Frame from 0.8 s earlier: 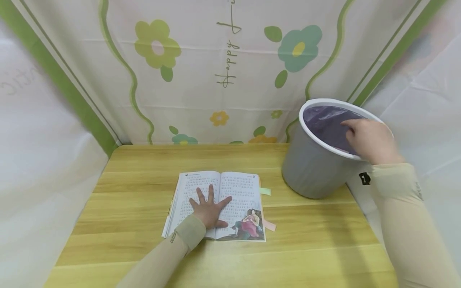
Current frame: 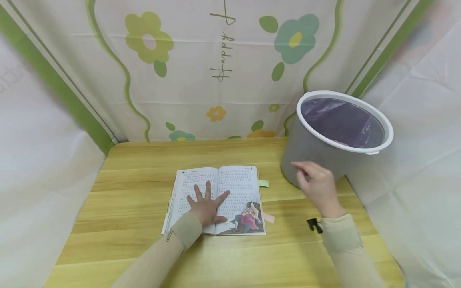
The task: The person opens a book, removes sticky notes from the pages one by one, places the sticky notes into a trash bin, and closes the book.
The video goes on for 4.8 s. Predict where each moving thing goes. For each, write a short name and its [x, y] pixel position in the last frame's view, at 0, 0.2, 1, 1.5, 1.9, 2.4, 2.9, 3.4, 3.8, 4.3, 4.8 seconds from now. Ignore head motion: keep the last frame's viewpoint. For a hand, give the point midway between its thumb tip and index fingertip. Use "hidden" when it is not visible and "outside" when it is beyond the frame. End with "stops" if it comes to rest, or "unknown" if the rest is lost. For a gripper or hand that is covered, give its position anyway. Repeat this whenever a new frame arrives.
right hand: [297, 167] [282, 180] [258, 201] [256, 203] [253, 209] [246, 203] [230, 207] [228, 214] stops

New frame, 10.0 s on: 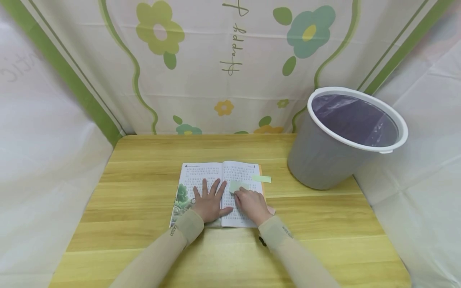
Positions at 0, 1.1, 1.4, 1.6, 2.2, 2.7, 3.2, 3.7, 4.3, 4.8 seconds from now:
right hand: [235, 197] [236, 195] [236, 194] [237, 194] [238, 192] [238, 191] [238, 190] [240, 190] [244, 187] [249, 184]

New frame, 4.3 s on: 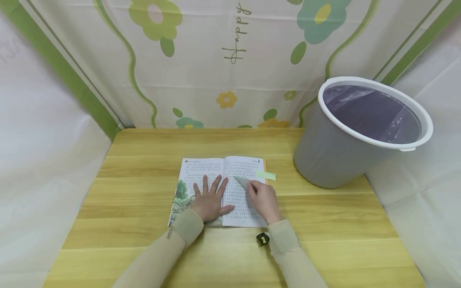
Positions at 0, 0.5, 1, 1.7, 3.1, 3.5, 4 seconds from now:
green square sticky note: [243, 182] [247, 179] [251, 178] [261, 171] [364, 101] [371, 105] [368, 114]
right hand: [247, 186] [252, 182] [257, 179] [268, 172] [383, 109] [389, 110] [385, 115]

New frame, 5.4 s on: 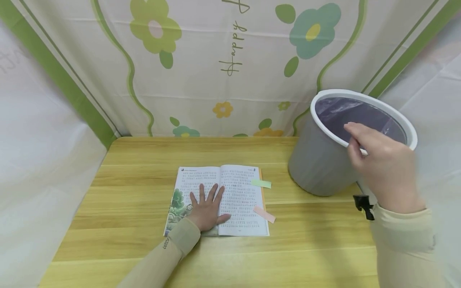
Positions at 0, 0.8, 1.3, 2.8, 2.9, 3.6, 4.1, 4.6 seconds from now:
right hand: [355, 130] [309, 164] [287, 186] [266, 219] [266, 218] stops

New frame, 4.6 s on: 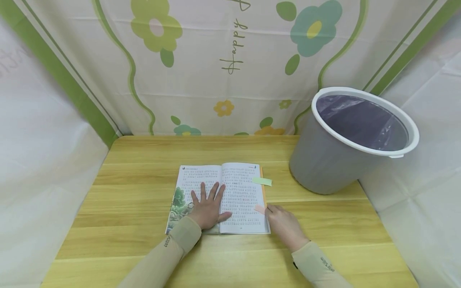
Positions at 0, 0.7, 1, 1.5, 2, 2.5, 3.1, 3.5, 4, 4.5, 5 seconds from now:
pink sticky note strip: [261, 210] [263, 209] [278, 197] [291, 169] [338, 133] [355, 116] [359, 111] [355, 113] hidden hidden hidden
right hand: [270, 216] [273, 212] [280, 199] [303, 174] [354, 137] [371, 120] [376, 120] [370, 119] [363, 129] [372, 118] [345, 111]

